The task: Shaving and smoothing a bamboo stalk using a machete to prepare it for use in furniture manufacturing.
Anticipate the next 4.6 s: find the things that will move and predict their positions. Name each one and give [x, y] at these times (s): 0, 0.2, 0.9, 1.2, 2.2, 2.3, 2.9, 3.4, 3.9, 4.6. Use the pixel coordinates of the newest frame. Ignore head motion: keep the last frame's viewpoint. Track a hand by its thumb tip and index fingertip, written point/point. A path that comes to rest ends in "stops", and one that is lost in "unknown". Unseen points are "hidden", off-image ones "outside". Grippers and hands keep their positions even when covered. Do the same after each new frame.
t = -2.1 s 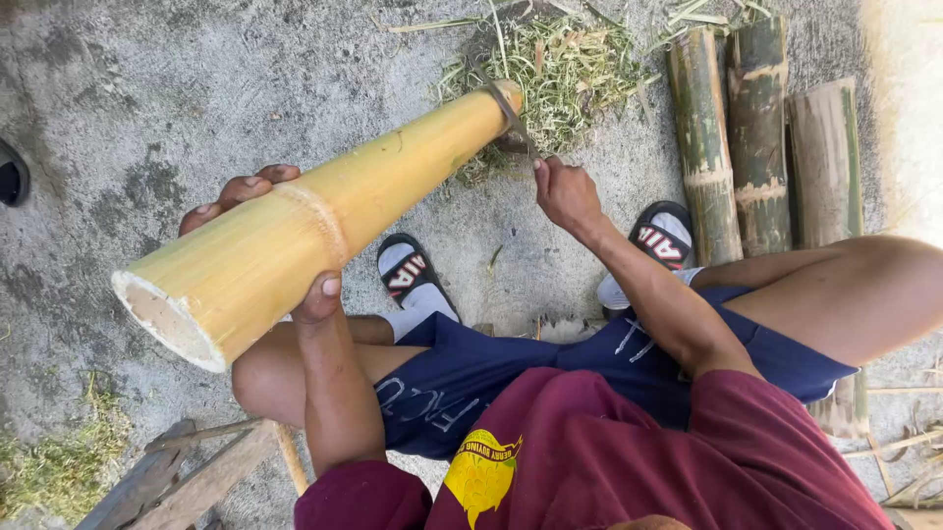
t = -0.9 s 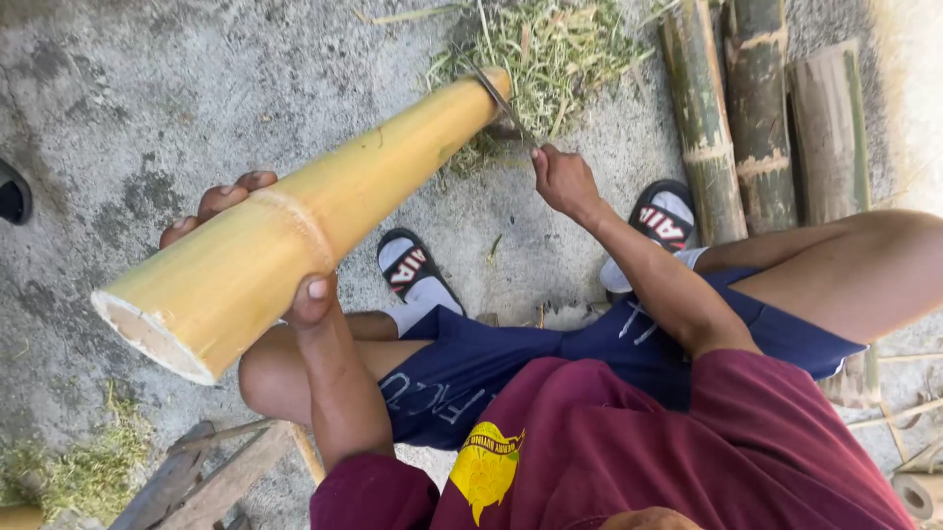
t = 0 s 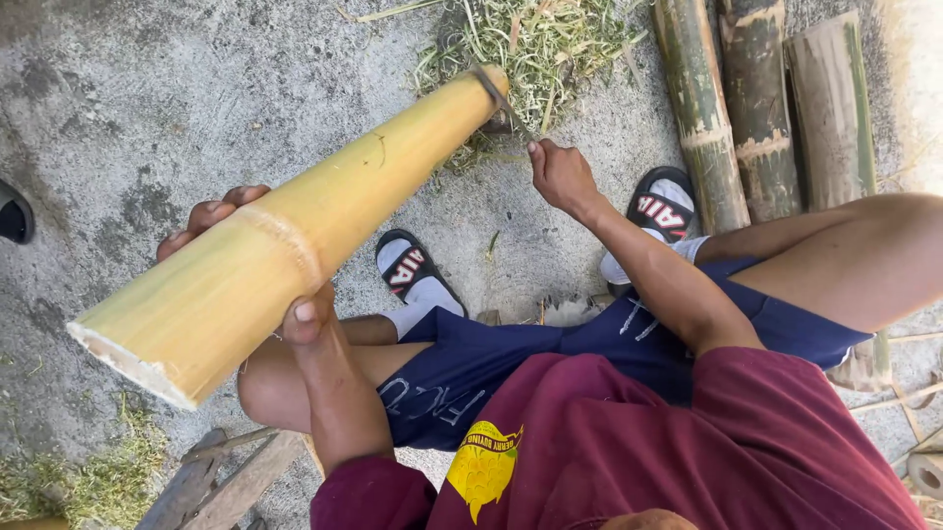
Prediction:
pale yellow peeled bamboo stalk: [299, 230] [312, 232] [324, 228] [327, 227] [315, 222] [317, 224] [313, 219] [319, 222] [318, 223] [316, 214]
left hand: [322, 300]/[182, 239] [347, 311]/[196, 245] [356, 290]/[212, 234] [358, 299]/[215, 235] [322, 280]/[187, 227] [326, 285]/[189, 233] [327, 278]/[182, 230] [323, 284]/[182, 231] [319, 288]/[176, 233] [327, 278]/[188, 230]

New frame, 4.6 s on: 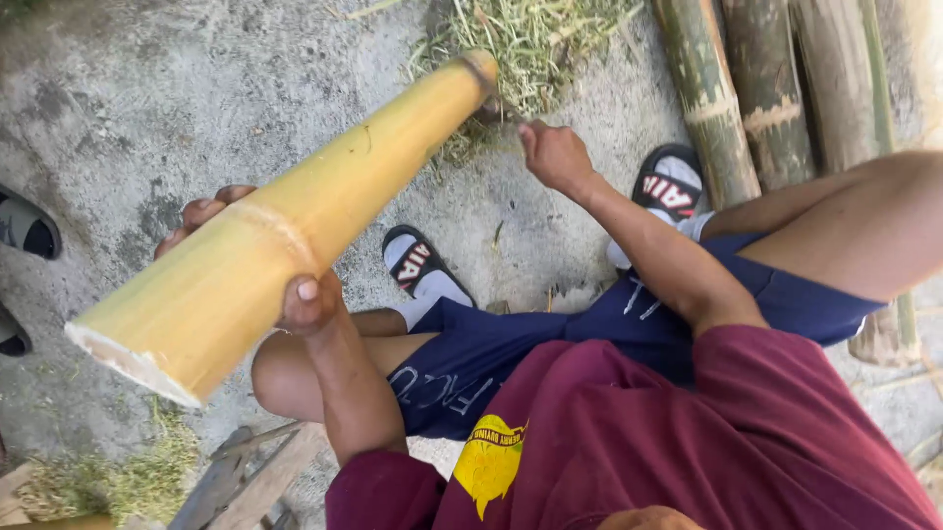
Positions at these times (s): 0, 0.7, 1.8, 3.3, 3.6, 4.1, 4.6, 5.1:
pale yellow peeled bamboo stalk: [293, 221] [282, 233] [310, 230] [315, 244] [324, 232] [324, 225] [313, 232] [315, 224]
machete: [500, 99] [518, 108] [487, 100] [521, 115] [533, 100] [503, 104] [505, 107] [485, 105]
left hand: [305, 281]/[176, 245] [277, 292]/[149, 257] [339, 300]/[198, 246] [346, 305]/[200, 265] [350, 315]/[199, 238] [320, 278]/[208, 236] [302, 289]/[173, 270] [310, 274]/[189, 249]
right hand: [521, 125]/[533, 138] [535, 134]/[542, 155] [520, 138]/[531, 141] [539, 140]/[548, 164] [546, 125]/[547, 153] [536, 138]/[542, 149] [534, 143]/[543, 153] [523, 142]/[532, 147]

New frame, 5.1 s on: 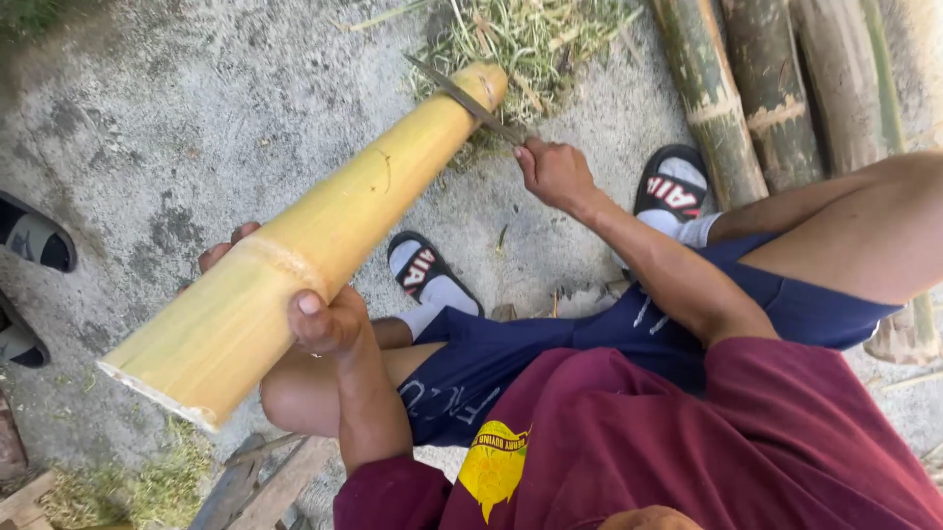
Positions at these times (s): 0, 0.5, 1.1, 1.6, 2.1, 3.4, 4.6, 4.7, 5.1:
pale yellow peeled bamboo stalk: [308, 244] [311, 244] [322, 255] [318, 263] [311, 257] [316, 252] [337, 272] [333, 267] [333, 263]
machete: [480, 113] [526, 111] [527, 117] [521, 118] [508, 111] [502, 121] [525, 126] [520, 124] [527, 121]
left hand: [302, 294]/[187, 273] [301, 299]/[173, 289] [312, 321]/[196, 289] [332, 321]/[195, 307] [313, 312]/[182, 284] [316, 301]/[193, 279] [360, 331]/[222, 296] [360, 334]/[224, 296] [358, 328]/[217, 301]
right hand: [519, 148]/[529, 153] [540, 135]/[546, 156] [542, 155]/[550, 149] [539, 136]/[546, 170] [530, 137]/[536, 150] [520, 142]/[529, 165] [538, 143]/[551, 164] stops

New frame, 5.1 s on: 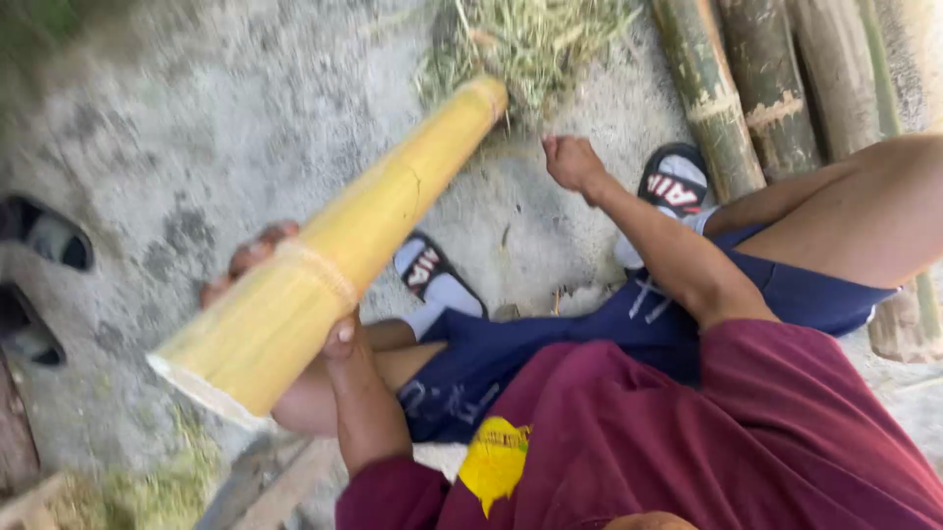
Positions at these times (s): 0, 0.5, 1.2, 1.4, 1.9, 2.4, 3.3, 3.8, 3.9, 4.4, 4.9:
pale yellow peeled bamboo stalk: [333, 253] [326, 256] [344, 263] [345, 262] [343, 262] [341, 255] [283, 223] [299, 223] [304, 225] [313, 229] [313, 228]
machete: [530, 115] [527, 111] [521, 114] [526, 112] [531, 115] [530, 119] [529, 112] [544, 101] [518, 104] [519, 103] [503, 99]
left hand: [357, 319]/[216, 291] [346, 320]/[207, 290] [372, 346]/[238, 292] [372, 345]/[241, 292] [365, 345]/[233, 292] [365, 325]/[222, 285] [265, 260]/[148, 239] [263, 300]/[148, 259] [277, 302]/[158, 262] [312, 295]/[176, 265] [304, 298]/[173, 268]
right hand: [542, 133]/[552, 161] [543, 133]/[553, 161] [542, 132]/[549, 161] [545, 132]/[553, 156] [549, 136]/[559, 163] [543, 139]/[549, 169] [545, 129]/[550, 153] [545, 122]/[550, 155] [538, 125]/[546, 156] [536, 123]/[543, 156] [527, 124]/[534, 148]

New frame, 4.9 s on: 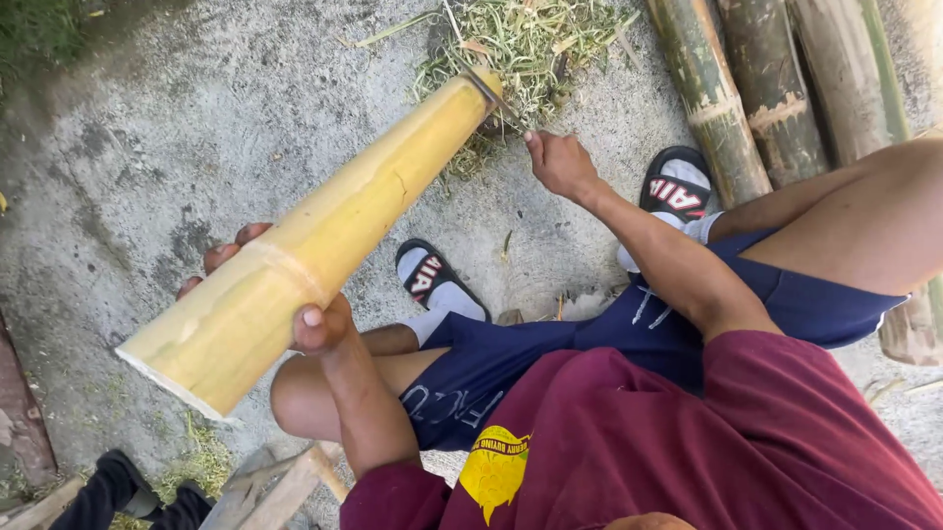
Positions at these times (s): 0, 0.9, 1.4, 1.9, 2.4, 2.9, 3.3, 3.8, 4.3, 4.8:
pale yellow peeled bamboo stalk: [312, 241] [313, 242] [318, 241] [329, 239] [315, 244] [323, 243] [328, 243] stops
machete: [504, 107] [520, 107] [518, 103] [513, 99] [515, 102] [517, 99] [533, 113] [528, 101] [522, 100] [538, 103]
left hand: [303, 309]/[180, 282] [306, 310]/[181, 281] [325, 309]/[193, 276] [339, 318]/[202, 285] [337, 318]/[199, 274] [332, 317]/[200, 280] [349, 330]/[209, 272] [349, 328]/[211, 282] [356, 328]/[228, 277] [354, 335]/[225, 280]
right hand: [527, 132]/[536, 155] [538, 129]/[544, 150] [535, 123]/[544, 158] [535, 120]/[545, 148] [535, 119]/[548, 143] [538, 122]/[546, 146] [549, 129]/[559, 152] [545, 120]/[554, 146] [542, 118]/[552, 149] [553, 121]/[568, 137]

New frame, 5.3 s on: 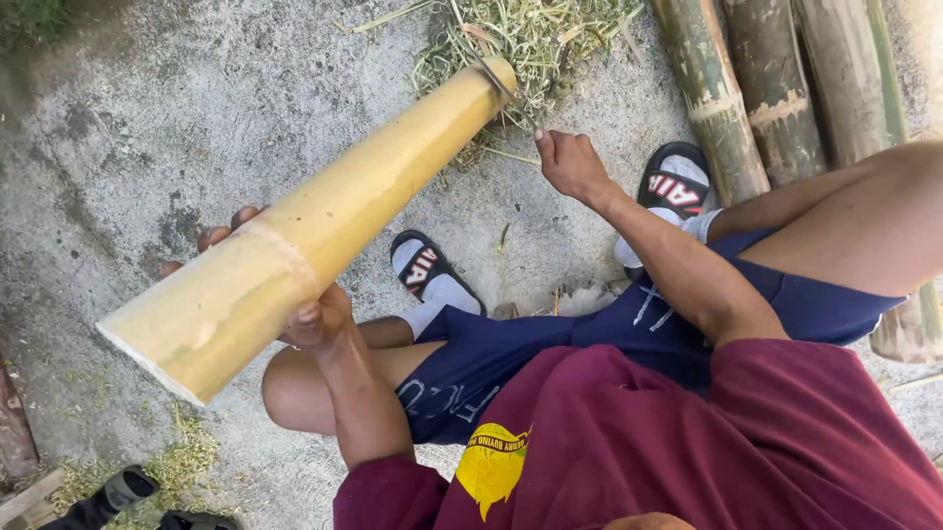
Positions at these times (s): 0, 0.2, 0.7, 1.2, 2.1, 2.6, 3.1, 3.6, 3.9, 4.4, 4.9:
pale yellow peeled bamboo stalk: [308, 230] [312, 232] [313, 228] [308, 232] [305, 236] [303, 247] [311, 247] [299, 246] [308, 241] [304, 248] [301, 247]
machete: [514, 105] [532, 100] [525, 93] [534, 94] [525, 99] [524, 105] [511, 109] [511, 111] [508, 114] [522, 107] [516, 102]
left hand: [304, 304]/[161, 270] [306, 299]/[187, 270] [305, 299]/[174, 271] [301, 295]/[171, 275] [297, 318]/[164, 288] [294, 316]/[161, 295] [301, 316]/[164, 295] [298, 317]/[163, 281] [299, 317]/[162, 290] [312, 322]/[170, 294] [317, 327]/[171, 294]
right hand: [538, 131]/[546, 151] [550, 118]/[558, 146] [546, 120]/[551, 146] [550, 115]/[559, 156] [542, 120]/[554, 150] [540, 127]/[547, 149] [531, 129]/[541, 163] [532, 132]/[543, 159] [530, 133]/[538, 158] [542, 129]/[551, 145] [539, 124]/[547, 142]

